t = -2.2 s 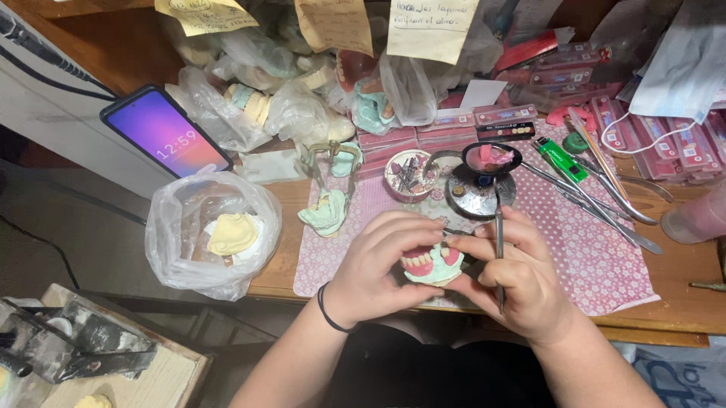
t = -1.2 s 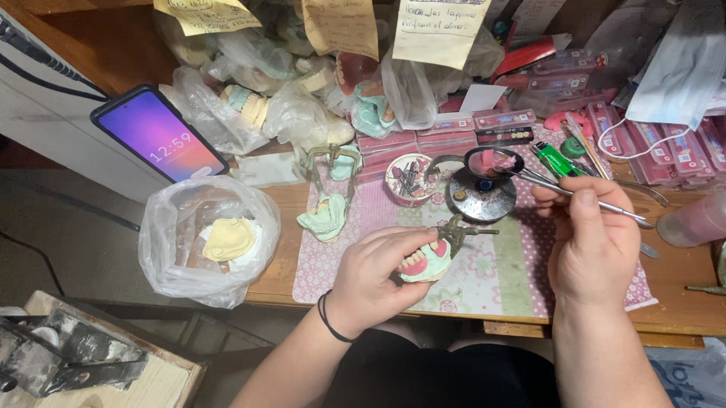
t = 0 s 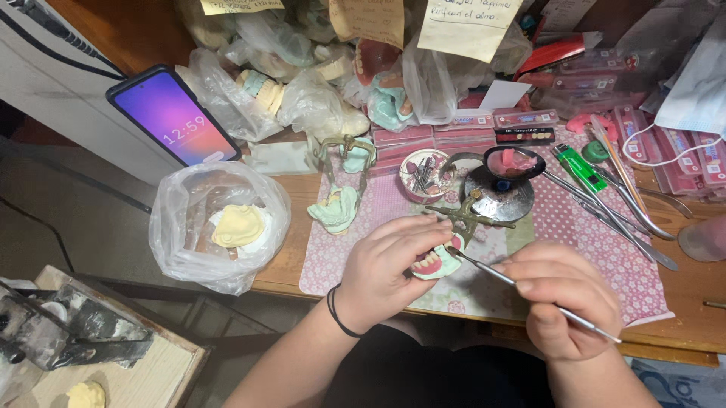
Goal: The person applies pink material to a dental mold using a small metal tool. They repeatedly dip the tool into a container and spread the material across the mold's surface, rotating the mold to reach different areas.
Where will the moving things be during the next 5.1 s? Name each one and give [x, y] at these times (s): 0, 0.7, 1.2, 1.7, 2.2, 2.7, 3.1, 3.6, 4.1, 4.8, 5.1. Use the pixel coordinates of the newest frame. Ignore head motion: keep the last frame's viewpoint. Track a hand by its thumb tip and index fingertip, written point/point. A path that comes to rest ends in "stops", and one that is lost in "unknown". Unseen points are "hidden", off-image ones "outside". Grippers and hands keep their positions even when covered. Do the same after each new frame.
dental mold with pink gums and teeth on articulator: [438, 258] [436, 256] [431, 252] [429, 248] [427, 248] [425, 250] [428, 255] [430, 264] [431, 264] [426, 261] [422, 262]
thin metal wax spatula: [533, 292] [570, 283] [599, 202] [536, 284] [523, 287] [605, 200] [614, 226] [541, 271] [584, 258] [614, 205] [547, 261]
left hand: [437, 260]/[448, 234] [439, 263]/[445, 232] [432, 266]/[444, 230] [429, 266]/[441, 226] [428, 265]/[439, 224] [420, 271]/[440, 229] [417, 276]/[441, 237] [417, 284]/[443, 246] [415, 285]/[443, 248] [410, 280]/[437, 247] [404, 281]/[436, 250]
right hand: [542, 308]/[520, 288] [582, 299]/[567, 281] [604, 194]/[587, 191] [538, 299]/[526, 277] [528, 300]/[513, 282] [617, 189]/[595, 188] [622, 217]/[601, 214] [544, 275]/[529, 270] [575, 265]/[563, 254] [632, 194]/[608, 198] [567, 260]/[543, 256]

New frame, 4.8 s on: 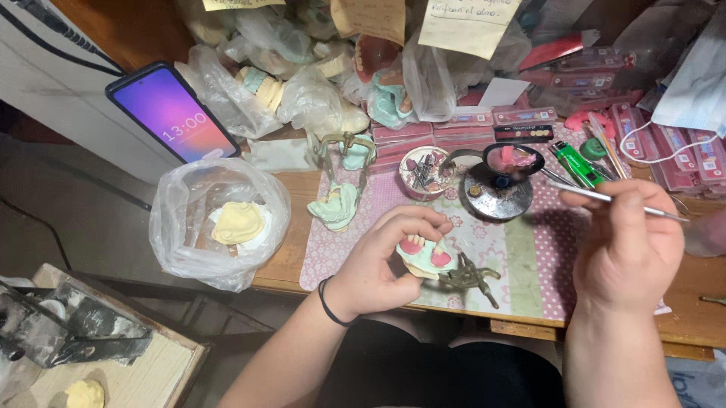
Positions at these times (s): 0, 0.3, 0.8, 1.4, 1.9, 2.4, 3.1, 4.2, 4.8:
thin metal wax spatula: [613, 201] [546, 256] [537, 263] [538, 261] [542, 260] [542, 272] [559, 255] [617, 200] [592, 193]
left hand: [411, 275]/[438, 242] [405, 277]/[437, 245] [401, 274]/[435, 245] [405, 273]/[435, 250] [411, 276]/[434, 254] [434, 265]/[435, 266] [434, 267]/[432, 265] [440, 272]/[437, 241] [438, 266]/[423, 224]
right hand: [630, 190]/[606, 194] [566, 255]/[543, 250] [555, 264]/[539, 257] [554, 261]/[540, 255] [557, 260]/[542, 251] [562, 275]/[545, 263] [586, 261]/[567, 247] [648, 198]/[625, 195] [608, 184]/[588, 186]

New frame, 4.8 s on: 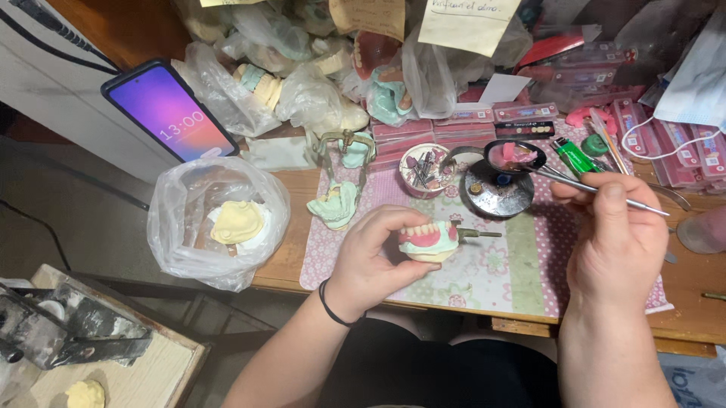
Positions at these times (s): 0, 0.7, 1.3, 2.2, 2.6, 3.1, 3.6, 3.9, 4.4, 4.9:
dental mold with pink gums and teeth on articulator: [429, 241] [425, 243] [423, 242] [449, 244] [448, 252] [448, 252] [444, 246] stops
thin metal wax spatula: [594, 190] [526, 258] [529, 262] [610, 202] [551, 268] [561, 286] [605, 188] [606, 189] [549, 273] [539, 296]
left hand: [439, 265]/[423, 223] [446, 272]/[432, 218] [444, 270]/[431, 218] [457, 278]/[456, 221] [457, 285]/[461, 227] [458, 287]/[463, 226] [449, 273]/[454, 223] [447, 274]/[456, 221] [443, 275]/[457, 224] [440, 275]/[457, 220]
right hand: [611, 181]/[590, 183] [547, 268]/[523, 256] [542, 271]/[527, 259] [631, 196]/[609, 196] [578, 274]/[549, 265] [580, 297]/[557, 284] [629, 176]/[599, 178] [625, 178]/[599, 176] [570, 282]/[540, 269] [554, 312]/[530, 296]

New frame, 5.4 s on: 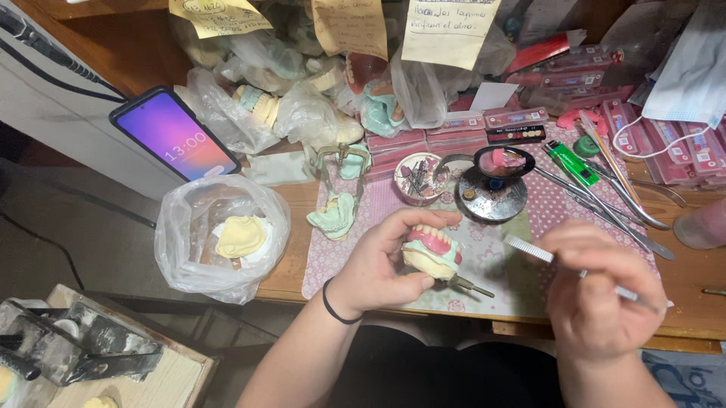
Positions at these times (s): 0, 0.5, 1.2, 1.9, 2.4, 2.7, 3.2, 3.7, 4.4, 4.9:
dental mold with pink gums and teeth on articulator: [431, 252] [418, 244] [416, 249] [416, 251] [417, 253] [419, 244] [420, 249] [419, 252] stops
thin metal wax spatula: [583, 272] [581, 193] [520, 267] [528, 275] [535, 275] [603, 197] [603, 203] [523, 271] [538, 280] [514, 276]
left hand: [433, 277]/[442, 226] [430, 283]/[424, 216] [432, 283]/[426, 218] [429, 288]/[423, 219] [429, 289]/[419, 224] [425, 275]/[430, 214] [420, 268]/[439, 224] [414, 271]/[437, 228] stops
right hand: [592, 277]/[567, 260] [590, 181]/[573, 183] [536, 274]/[511, 264] [534, 281]/[519, 268] [542, 278]/[527, 265] [611, 185]/[596, 189] [604, 189]/[588, 192] [536, 279]/[517, 267] [550, 284]/[535, 271] [527, 288]/[508, 275]

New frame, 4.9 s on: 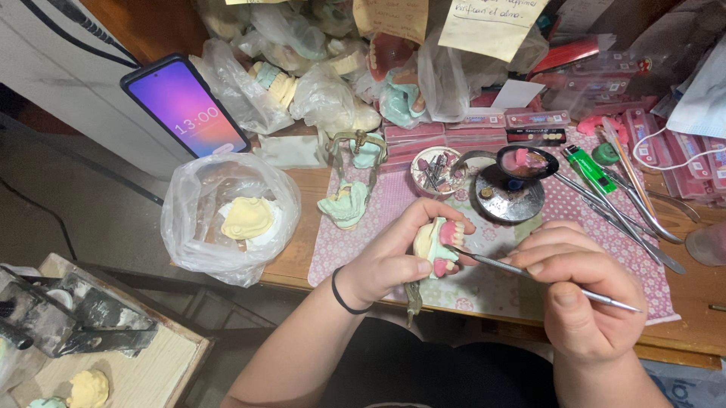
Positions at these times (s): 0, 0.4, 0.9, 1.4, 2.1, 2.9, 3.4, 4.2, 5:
dental mold with pink gums and teeth on articulator: [438, 246] [437, 243] [438, 246] [452, 257] [461, 260] [454, 256] [445, 252] [452, 249] [450, 246]
thin metal wax spatula: [543, 278] [579, 243] [497, 232] [503, 235] [529, 243] [517, 240] [507, 242] [544, 256] [615, 249]
left hand: [435, 267]/[459, 222] [439, 266]/[462, 220] [427, 262]/[462, 208] [436, 271]/[463, 225] [448, 315]/[468, 235] [453, 279]/[460, 227] [441, 261]/[462, 223] [434, 266]/[453, 222] [423, 267]/[450, 220]
right hand: [558, 291]/[536, 276] [594, 277]/[568, 239] [448, 267]/[485, 245] [466, 263]/[496, 254] [479, 271]/[522, 270] [469, 269]/[506, 268] [468, 272]/[499, 268] [479, 284]/[532, 292] [603, 264]/[593, 243]

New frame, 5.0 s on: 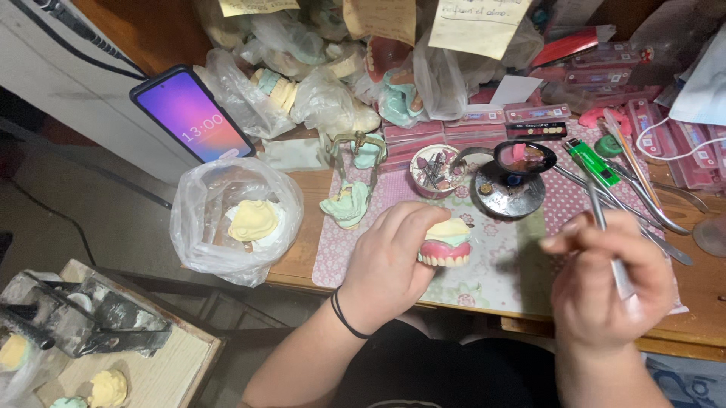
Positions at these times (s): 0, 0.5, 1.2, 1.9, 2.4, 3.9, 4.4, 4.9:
dental mold with pink gums and teeth on articulator: [445, 243] [462, 235] [456, 245] [456, 245] [452, 238] [433, 230] [433, 229] [443, 236]
thin metal wax spatula: [608, 240] [609, 190] [572, 248] [567, 261] [628, 197] [538, 280] [541, 284] [540, 256]
left hand: [419, 263]/[444, 216] [463, 249]/[465, 217] [455, 246]/[462, 221] [449, 244]/[459, 221] [456, 251]/[451, 214] [447, 246]/[433, 206] [444, 244]/[431, 203] [454, 247]/[445, 211]
right hand: [595, 256]/[587, 235] [622, 181]/[601, 180] [593, 249]/[573, 240] [579, 267]/[569, 257] [629, 186]/[623, 183] [543, 291]/[530, 282] [550, 295]/[536, 286] [535, 263]/[526, 256]

